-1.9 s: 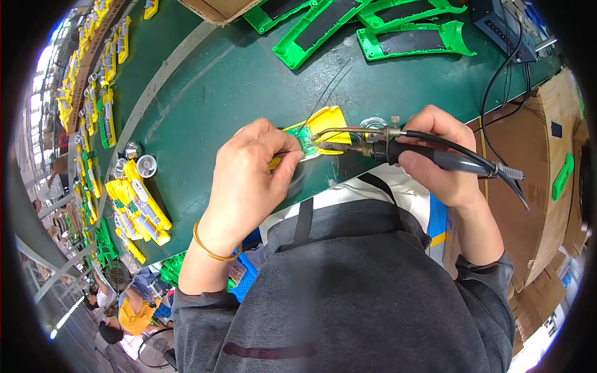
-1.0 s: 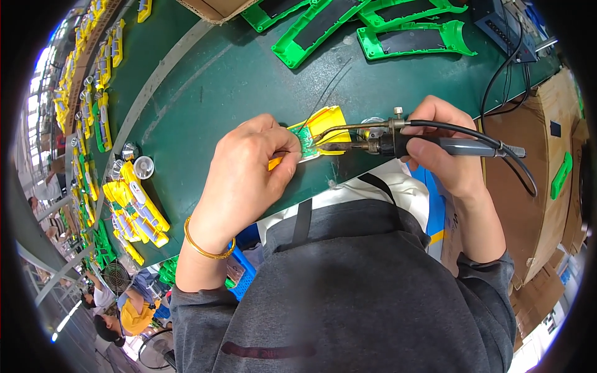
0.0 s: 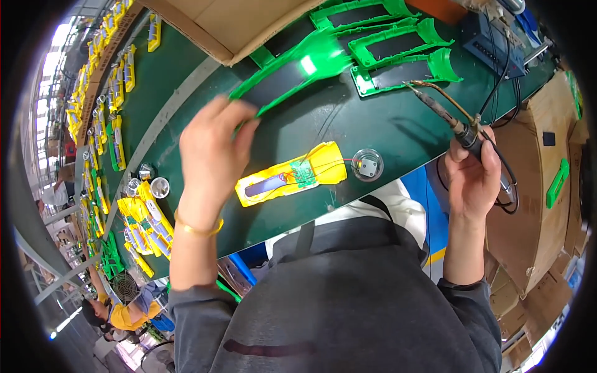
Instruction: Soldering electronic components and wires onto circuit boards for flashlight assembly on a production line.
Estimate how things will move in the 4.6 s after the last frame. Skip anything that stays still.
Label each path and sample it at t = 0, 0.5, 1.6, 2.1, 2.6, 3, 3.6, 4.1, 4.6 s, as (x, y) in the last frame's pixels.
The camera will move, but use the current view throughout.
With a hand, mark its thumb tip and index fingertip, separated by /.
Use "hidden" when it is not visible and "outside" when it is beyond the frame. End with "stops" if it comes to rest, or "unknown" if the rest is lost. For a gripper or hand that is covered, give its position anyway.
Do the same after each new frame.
soldering iron with solder feeder: (469, 138) (445, 141) (353, 158) (348, 156) (348, 156) (351, 154) (359, 146) (361, 141) (391, 128)
green flashlight shell: (287, 76) (273, 138) (297, 161) (299, 157) (301, 155) (303, 152) (307, 147) (309, 143) (316, 142)
left hand: (252, 126)/(250, 118) (342, 137)/(337, 131) (254, 178)/(254, 179) (262, 171)/(261, 168) (261, 171)/(262, 170) (263, 165)/(262, 167) (265, 162)/(262, 163) stops
right hand: (487, 149)/(473, 132) (465, 147)/(451, 132) (344, 161)/(352, 150) (339, 161)/(344, 150) (336, 163)/(343, 153) (338, 162)/(346, 151) (348, 152)/(358, 142) (350, 155)/(358, 141) (393, 123)/(392, 120)

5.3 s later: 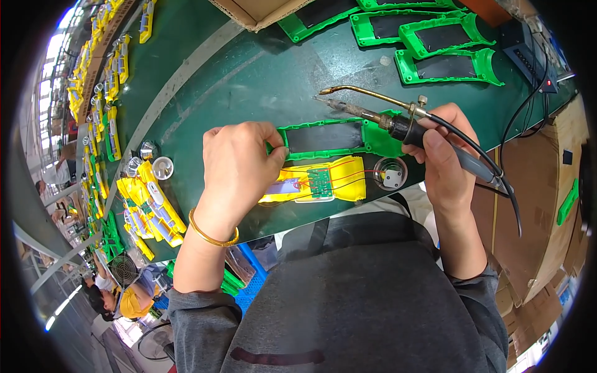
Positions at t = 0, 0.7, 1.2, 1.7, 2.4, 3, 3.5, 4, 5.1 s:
soldering iron with solder feeder: (412, 132) (410, 123) (442, 123) (471, 134) (466, 118) (480, 115) (477, 116) (490, 98) (481, 96)
green flashlight shell: (328, 138) (412, 107) stops
left hand: (276, 152)/(274, 151) (342, 165)/(343, 155) (354, 146)/(353, 140) (356, 135)/(356, 139) (363, 136)/(365, 136) (374, 130)/(374, 132) (376, 128)/(376, 130) (384, 124)/(381, 127) (389, 122)/(389, 119)
right hand: (428, 129)/(420, 122) (422, 118)/(411, 114) (461, 119)/(445, 112) (462, 142)/(468, 129) (456, 131)/(460, 119) (471, 127)/(478, 117) (466, 130)/(471, 115) (503, 94)/(489, 93) (499, 93)/(484, 88)

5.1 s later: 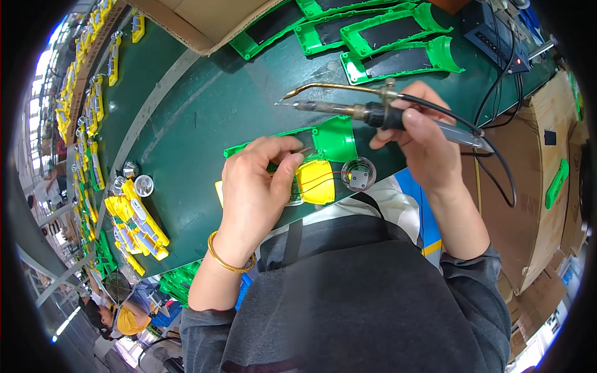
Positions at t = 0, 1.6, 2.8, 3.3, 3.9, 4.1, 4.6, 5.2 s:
soldering iron with solder feeder: (387, 117) (402, 111) (378, 103) (403, 98) (396, 95) (380, 100) (377, 102) (382, 97)
green flashlight shell: (298, 143) (298, 143) (298, 143) (298, 143) (298, 143) (298, 143) (316, 130) (315, 127)
right hand: (408, 109)/(395, 106) (383, 129)/(388, 113) (394, 100)/(375, 98) (421, 99)/(404, 95) (417, 95)/(402, 94) (402, 99)/(384, 96) stops

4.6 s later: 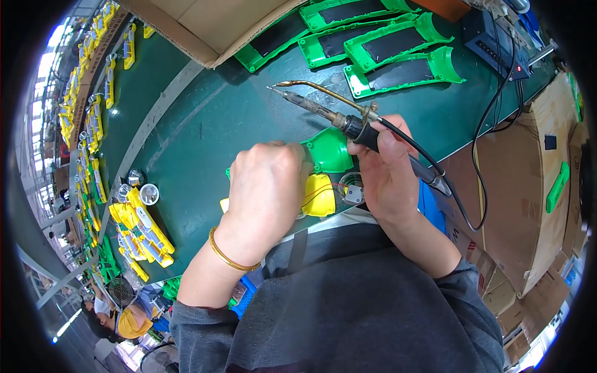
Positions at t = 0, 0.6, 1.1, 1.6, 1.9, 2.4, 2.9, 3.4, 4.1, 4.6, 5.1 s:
soldering iron with solder feeder: (364, 133) (370, 129) (385, 121) (426, 114) (432, 126) (406, 146) (392, 136) (391, 134) (384, 102) (360, 114) (386, 100)
left hand: (301, 165)/(291, 169) (290, 167)/(290, 159) (297, 183)/(296, 174) (299, 184)/(302, 178) (297, 173)/(300, 169) (295, 174)/(300, 168) (294, 172)/(298, 170) (293, 176)/(295, 176) (294, 170)/(296, 174) (299, 163)/(302, 164) (303, 159)/(301, 156)
right hand: (390, 135)/(371, 125) (390, 131)/(375, 122) (409, 120)/(394, 116) (456, 116)/(435, 103) (460, 125)/(440, 109) (396, 160)/(400, 137) (376, 151)/(379, 137) (374, 152)/(382, 134) (400, 99)/(382, 97) (376, 114)/(362, 109) (401, 100)/(387, 96)

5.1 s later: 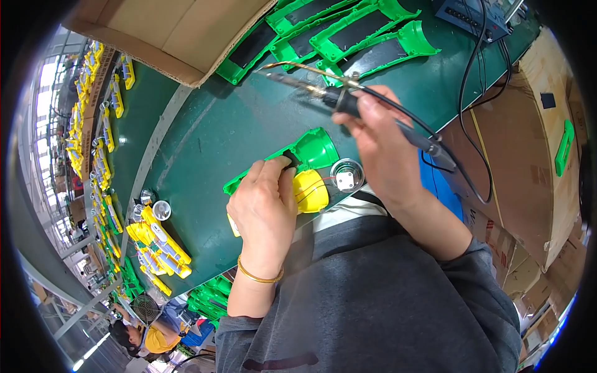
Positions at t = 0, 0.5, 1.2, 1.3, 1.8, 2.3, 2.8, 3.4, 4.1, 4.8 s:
soldering iron with solder feeder: (350, 103) (390, 106) (399, 87) (396, 80) (445, 84) (422, 57) (442, 70) (423, 112) (288, 136) (289, 131)
yellow flashlight half with circuit board: (305, 193) (305, 193) (243, 193) (170, 146) (129, 134) stops
green flashlight shell: (287, 159) (287, 159) (244, 170) (160, 128) (121, 122) stops
yellow flashlight half with circuit board: (117, 97) (117, 97) (117, 97) (117, 97) (103, 98) (114, 74) (105, 134) (226, 191) (267, 180) (272, 174)
yellow flashlight half with circuit board: (128, 72) (128, 72) (128, 72) (128, 72) (128, 72) (131, 77) (118, 124) (169, 197) stops
left hand: (286, 171)/(283, 169) (249, 168)/(241, 153) (245, 205)/(227, 181) (179, 165)/(153, 149) (111, 97)/(101, 102) (123, 76)/(122, 82) (125, 147)/(111, 147) (244, 212)/(209, 190) (253, 207)/(235, 177) (280, 186)/(281, 177)
right hand: (363, 100)/(351, 98) (408, 104)/(390, 101) (418, 93)/(407, 82) (419, 85)/(408, 76) (458, 86)/(446, 72) (436, 49)/(418, 55) (459, 74)/(440, 66) (455, 123)/(426, 93) (300, 133)/(294, 129) (303, 125)/(295, 123)

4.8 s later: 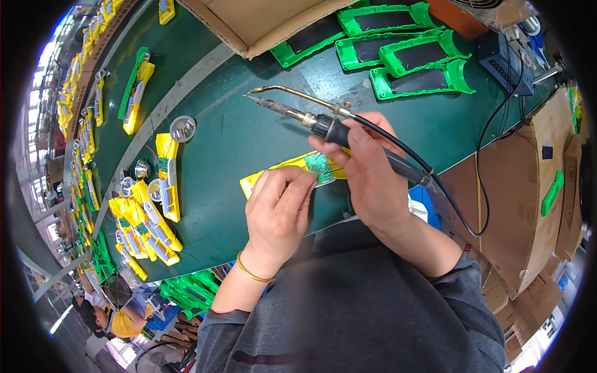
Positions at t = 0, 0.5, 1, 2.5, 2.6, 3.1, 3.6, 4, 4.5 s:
soldering iron with solder feeder: (338, 132) (405, 198) (393, 208) (341, 147) (342, 148) (396, 158) (419, 174) (415, 177) (428, 175)
yellow flashlight half with circuit board: (303, 172) (312, 170) (312, 169) (315, 171) (315, 170) (325, 165) stops
right hand: (355, 130)/(345, 125) (410, 205)/(415, 190) (389, 218)/(401, 203) (350, 154)/(347, 139) (352, 153)/(349, 139) (421, 170)/(409, 145) (417, 179)/(427, 166) (410, 186)/(420, 170) (427, 181)/(432, 166)

